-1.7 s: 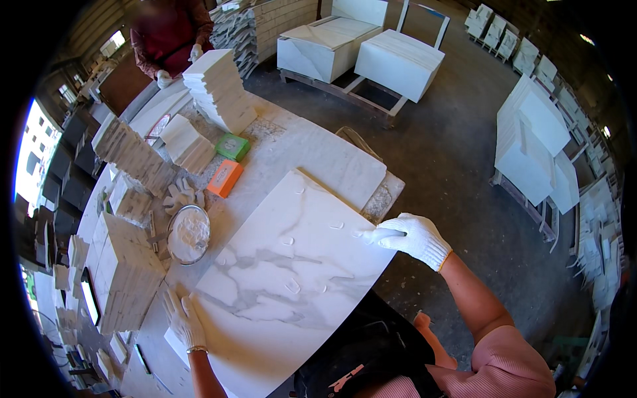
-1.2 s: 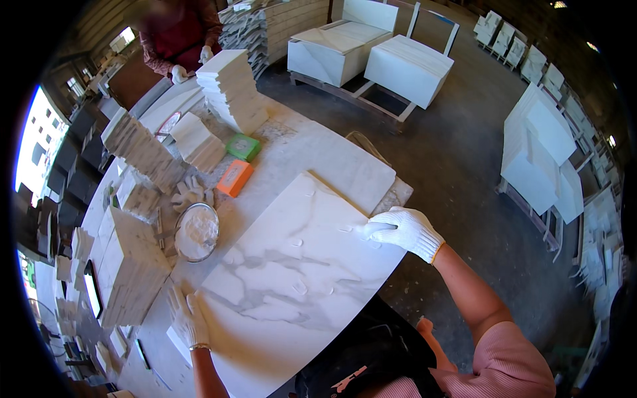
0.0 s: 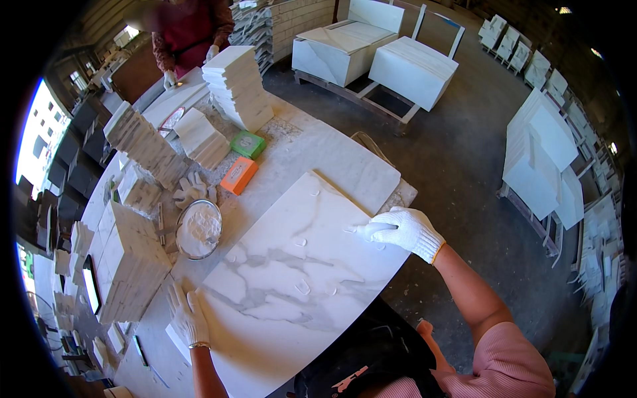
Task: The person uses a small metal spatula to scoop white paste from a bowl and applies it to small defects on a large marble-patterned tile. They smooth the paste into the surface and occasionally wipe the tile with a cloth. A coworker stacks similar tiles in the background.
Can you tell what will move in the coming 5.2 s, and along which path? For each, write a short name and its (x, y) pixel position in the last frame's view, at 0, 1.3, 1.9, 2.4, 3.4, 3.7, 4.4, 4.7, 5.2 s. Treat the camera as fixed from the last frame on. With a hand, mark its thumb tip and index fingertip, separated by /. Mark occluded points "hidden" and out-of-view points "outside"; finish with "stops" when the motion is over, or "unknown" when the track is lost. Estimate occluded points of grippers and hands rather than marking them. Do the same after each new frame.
small white squeeze bottle: (368, 230) (367, 229) (372, 227) (351, 200) (363, 281) (362, 281) (360, 281) (359, 279) (341, 251)
right hand: (375, 236)/(374, 225) (371, 235)/(371, 224) (375, 233)/(372, 221) (354, 210)/(353, 193) (368, 290)/(365, 276) (367, 290)/(365, 273) (365, 289)/(362, 274) (365, 286)/(360, 270) (342, 262)/(334, 247)

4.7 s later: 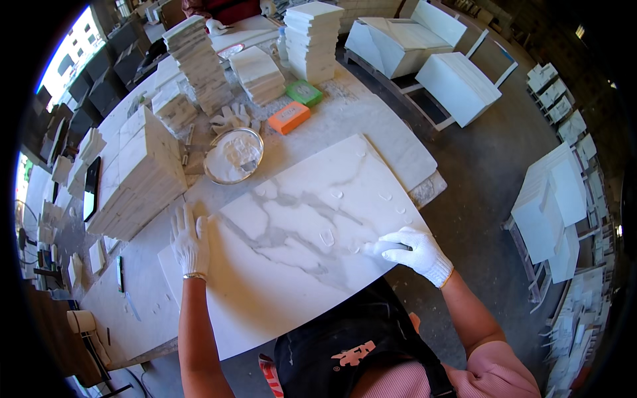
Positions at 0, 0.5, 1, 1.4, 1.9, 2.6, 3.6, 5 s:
small white squeeze bottle: (377, 249) (369, 217) (377, 193) (340, 134) (316, 130) hidden (306, 127) (306, 127)
flat metal scraper blade: (249, 166) (249, 166) (249, 166) (249, 166) (249, 166) hidden (385, 251) (415, 237)
right hand: (386, 254)/(384, 239) (371, 224)/(368, 209) (373, 200)/(376, 185) (340, 143)/(342, 131) (314, 140)/(316, 129) (251, 173)/(253, 163) (398, 259)/(399, 256) (419, 251)/(419, 229)

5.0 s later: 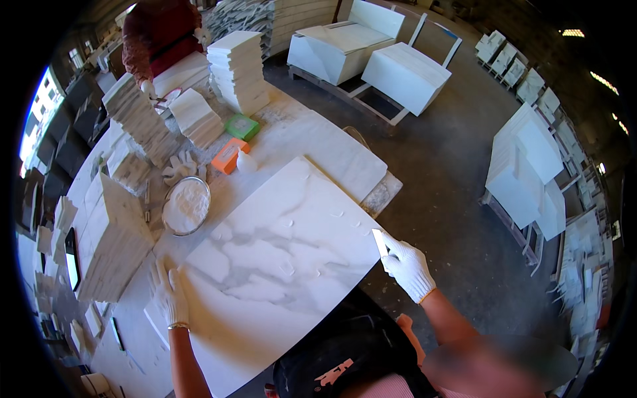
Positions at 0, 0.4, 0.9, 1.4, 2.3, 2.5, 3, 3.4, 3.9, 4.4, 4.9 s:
flat metal scraper blade: (380, 244) (367, 232) (362, 230) (351, 222) (333, 216) (352, 215) (310, 254) (293, 258) (287, 262) (285, 263) (295, 252)
right hand: (386, 257)/(381, 235) (370, 244)/(365, 224) (366, 240)/(362, 221) (357, 235)/(353, 216) (340, 223)/(332, 207) (356, 226)/(348, 209) (329, 261)/(310, 245) (313, 259)/(293, 251) (303, 261)/(288, 256) (305, 257)/(288, 259) (309, 253)/(289, 255)

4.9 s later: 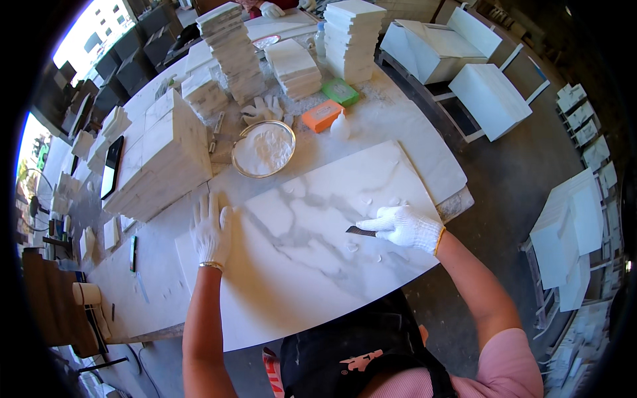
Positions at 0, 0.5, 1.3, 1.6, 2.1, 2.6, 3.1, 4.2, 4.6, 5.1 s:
flat metal scraper blade: (361, 232) (359, 234) (367, 254) (371, 258) (359, 264) (469, 249) (482, 271) (513, 260) (486, 292) (487, 282)
left hand: (227, 211)/(212, 193) (226, 211)/(211, 194) (225, 209)/(210, 193) (225, 210)/(211, 194) (226, 210)/(211, 194) (373, 270)/(355, 237) (424, 242)/(418, 205) (472, 318)/(480, 290) (467, 268)/(468, 278) (464, 265)/(472, 278)
right hand: (372, 237)/(352, 232) (376, 236)/(354, 231) (384, 259)/(369, 247) (386, 267)/(370, 253) (378, 271)/(364, 256) (470, 265)/(474, 244) (481, 284)/(488, 266) (506, 274)/(515, 256) (482, 294)/(471, 293) (485, 286)/(475, 280)

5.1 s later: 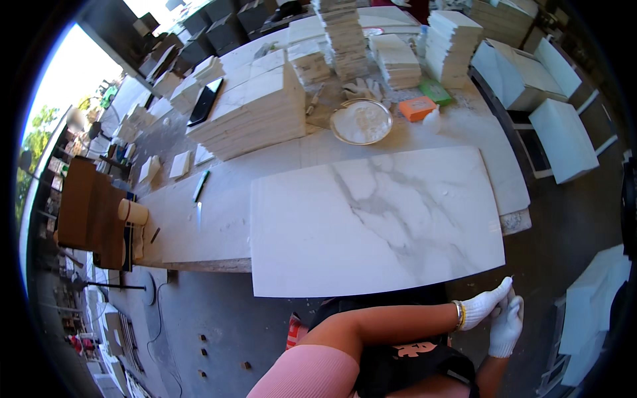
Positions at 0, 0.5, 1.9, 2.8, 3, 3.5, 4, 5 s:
flat metal scraper blade: (523, 303) (524, 299) (425, 222) (472, 238) (518, 260) (509, 272) (503, 279) (516, 291)
left hand: (509, 281)/(510, 300) (430, 253)/(422, 216) (372, 275)/(365, 244) (405, 256)/(400, 219) (459, 306)/(471, 270) (416, 271)/(414, 232) (408, 277)/(412, 240) (485, 222)/(492, 190)
right hand: (520, 308)/(514, 299) (516, 305)/(513, 300) (430, 236)/(426, 218) (474, 251)/(473, 236) (515, 276)/(520, 261) (508, 288)/(512, 273) (502, 293)/(506, 279) (514, 303)/(520, 291)

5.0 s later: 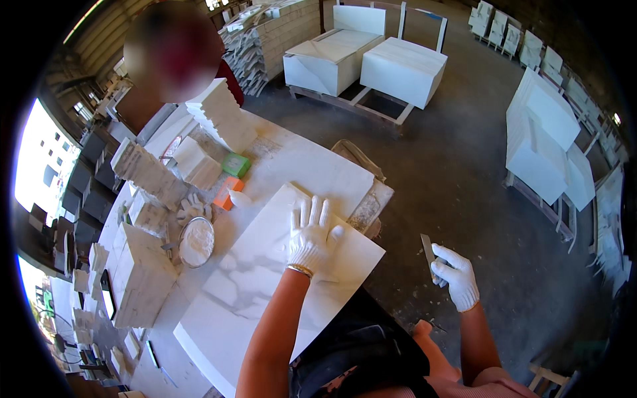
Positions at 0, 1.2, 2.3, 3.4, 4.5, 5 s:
small white squeeze bottle: (239, 199) (239, 199) (239, 199) (239, 199) (267, 180) (322, 201)
flat metal scraper blade: (429, 253) (396, 254) (271, 302) (241, 328) stops
left hand: (346, 231)/(330, 201) (258, 397)/(253, 388) (234, 370)/(233, 358) (246, 321)/(259, 305) (222, 321)/(248, 306) (219, 319)/(244, 305)
right hand: (435, 264)/(434, 248) (403, 267)/(399, 249) (292, 310)/(275, 299) (260, 335)/(241, 311) (275, 189)/(274, 179) (327, 209)/(325, 196)

